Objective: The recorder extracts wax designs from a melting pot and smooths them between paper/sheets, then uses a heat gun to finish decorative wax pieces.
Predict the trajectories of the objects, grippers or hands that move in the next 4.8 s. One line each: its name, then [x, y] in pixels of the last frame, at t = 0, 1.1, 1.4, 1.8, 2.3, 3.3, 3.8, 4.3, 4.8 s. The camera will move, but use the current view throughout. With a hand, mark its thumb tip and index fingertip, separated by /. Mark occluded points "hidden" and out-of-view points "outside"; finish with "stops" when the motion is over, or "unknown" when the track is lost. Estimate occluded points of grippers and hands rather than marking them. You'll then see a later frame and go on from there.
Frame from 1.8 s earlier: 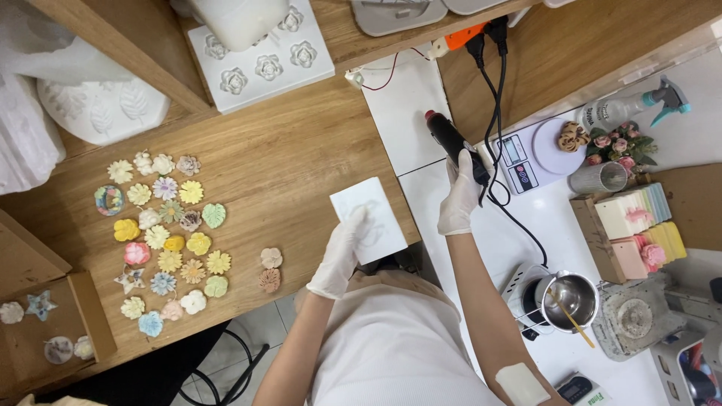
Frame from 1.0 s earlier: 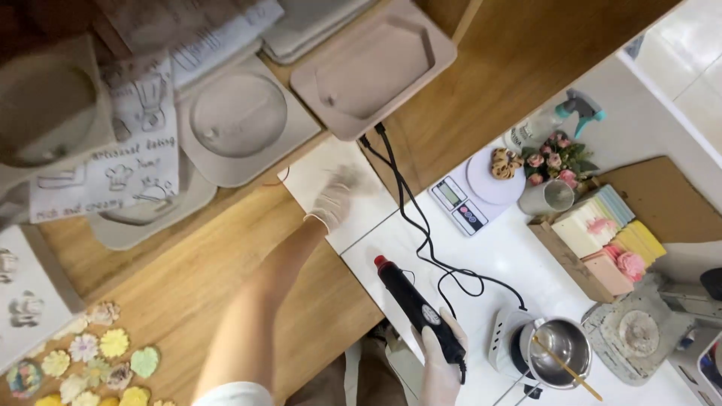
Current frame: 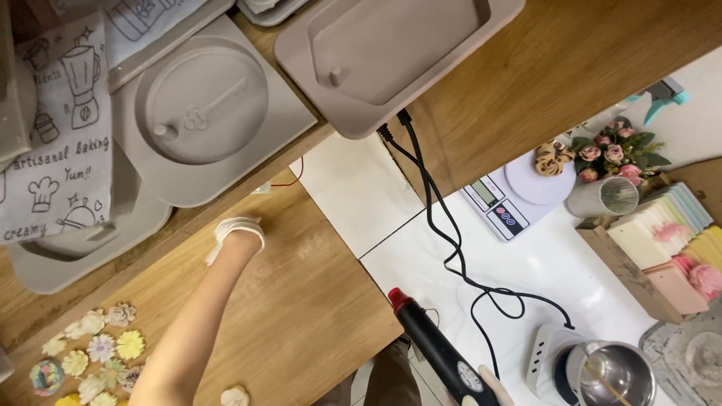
black heat gun with red nozzle: [441, 353] [397, 288] [388, 310] [400, 326] [401, 308] [394, 316] [403, 331] [365, 327] [351, 254]
white paper tissue: [220, 245] [320, 299] [298, 384] outside outside outside outside outside outside
left hand: [259, 227]/[264, 210] [300, 319]/[316, 279] [290, 386]/[303, 364] outside outside outside outside outside outside
right hand: [464, 384]/[459, 367] [399, 318]/[421, 294] [383, 329]/[400, 304] [395, 342]/[405, 316] [396, 327]/[403, 301] [393, 331]/[397, 306] [404, 348]/[411, 320] [369, 343]/[373, 317] [344, 265]/[360, 242]

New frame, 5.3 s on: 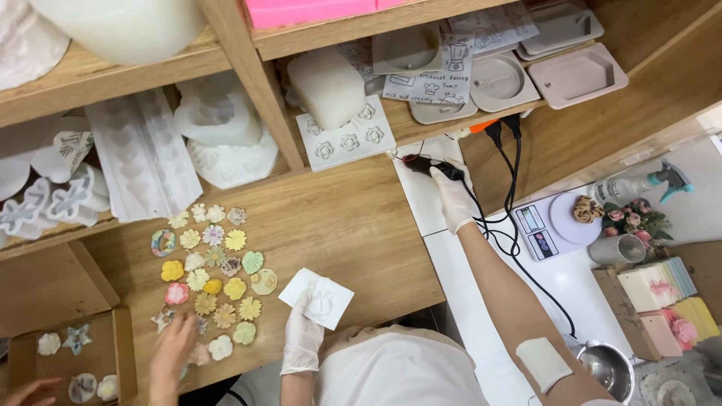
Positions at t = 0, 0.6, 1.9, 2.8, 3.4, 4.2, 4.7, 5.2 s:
black heat gun with red nozzle: [433, 167] [465, 189] [494, 236] [491, 241] [491, 240] [503, 241] [520, 245] [526, 238]
white paper tissue: [316, 298] [348, 168] [423, 185] [428, 205] [425, 207] [447, 210] [435, 189] [449, 160]
left hand: [306, 292]/[311, 282] [347, 172]/[347, 166] [422, 176]/[423, 178] [423, 199]/[430, 201] [424, 219]/[428, 206] [435, 210]/[449, 198] [419, 197]/[434, 183] [434, 153]/[453, 142]
right hand: [434, 170]/[449, 159] [463, 196]/[476, 187] [491, 249]/[509, 247] [487, 251]/[506, 249] [485, 251]/[506, 249] [501, 253]/[519, 248] [517, 262]/[534, 253] [525, 250]/[541, 243]

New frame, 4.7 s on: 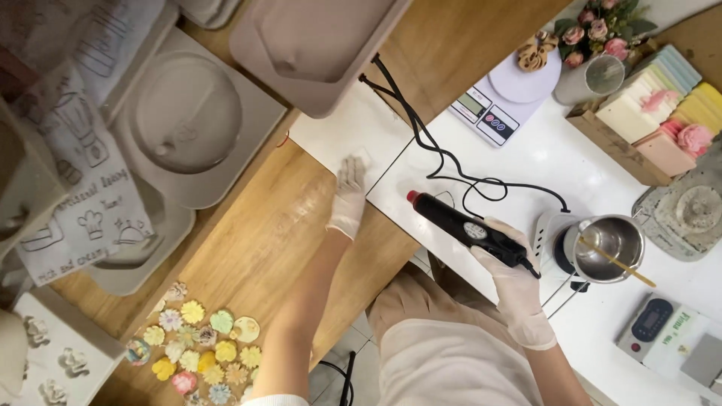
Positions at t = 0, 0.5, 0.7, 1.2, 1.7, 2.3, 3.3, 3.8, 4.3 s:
black heat gun with red nozzle: [467, 229] [468, 223] [461, 208] [461, 202] [493, 237] [467, 208] [462, 251] [477, 259] [488, 261]
white paper tissue: [357, 161] [345, 133] [346, 129] [350, 120] [353, 111] [354, 156] [405, 169] [393, 176] [444, 180]
left hand: [347, 181]/[351, 157] [324, 137]/[335, 110] [326, 129]/[341, 105] [340, 137]/[355, 110] [358, 154]/[385, 135] [341, 172]/[360, 150] [397, 176]/[412, 160] [391, 184]/[408, 170] [435, 188]/[453, 175]
right hand: [473, 256]/[488, 230] [475, 244]/[489, 218] [467, 244]/[481, 213] [459, 230]/[479, 201] [486, 271]/[508, 244] [460, 227]/[478, 203] [455, 276]/[474, 250] [468, 288]/[488, 261] [475, 291]/[499, 265]

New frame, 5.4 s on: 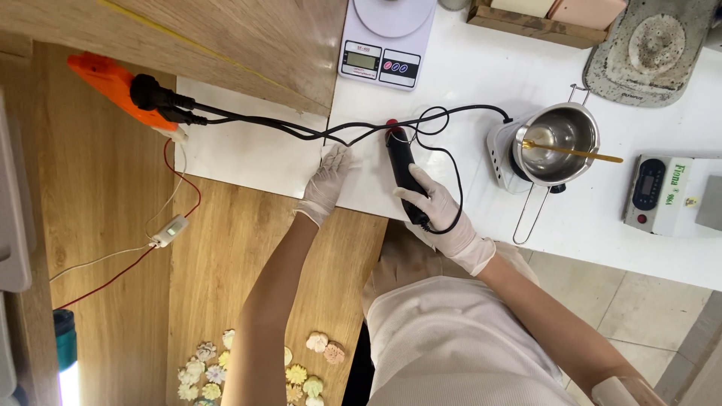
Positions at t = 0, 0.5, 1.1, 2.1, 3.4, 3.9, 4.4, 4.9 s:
black heat gun with red nozzle: [406, 173] [390, 168] [373, 154] [431, 204] [450, 219] [453, 217] [440, 182] [434, 169]
white paper tissue: [340, 159] [340, 171] [341, 168] [355, 106] [350, 120] [394, 108] [354, 106] [354, 112]
left hand: [338, 172]/[347, 149] [331, 184]/[341, 164] [333, 184]/[340, 164] [359, 126]/[355, 98] [352, 136]/[358, 113] [381, 126]/[403, 105] [349, 120]/[353, 97] [348, 131]/[358, 107]
right hand: [411, 224]/[399, 191] [401, 205]/[383, 186] [385, 193]/[364, 171] [439, 243]/[426, 222] [457, 258]/[443, 235] [459, 255]/[446, 231] [444, 220]/[433, 196] [436, 219]/[428, 187]

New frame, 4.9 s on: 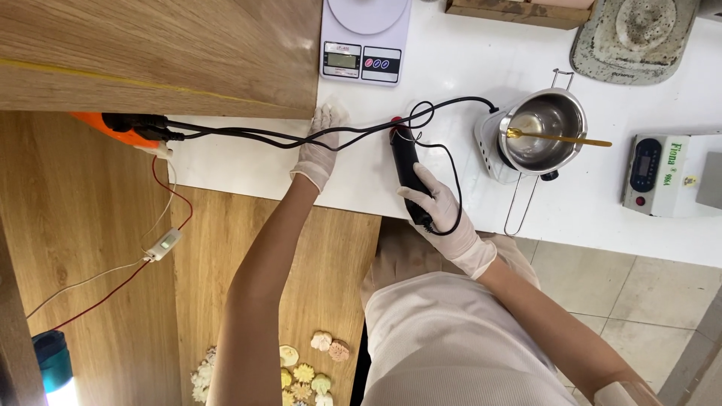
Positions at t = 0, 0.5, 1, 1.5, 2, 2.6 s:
black heat gun with red nozzle: [410, 171] [411, 174] [428, 200] [443, 219] [435, 231] [417, 220]
white paper tissue: [333, 115] [332, 118] [379, 113] [402, 101] [370, 149] [319, 205]
left hand: [328, 134]/[336, 109] [329, 135]/[333, 111] [377, 129]/[382, 107] [392, 123]/[406, 98] [352, 164]/[378, 144] [327, 227]/[320, 200]
right hand: [417, 221]/[403, 190] [417, 223]/[405, 193] [436, 238]/[421, 215] [451, 257]/[436, 235] [435, 262]/[436, 237] [425, 241]/[430, 218]

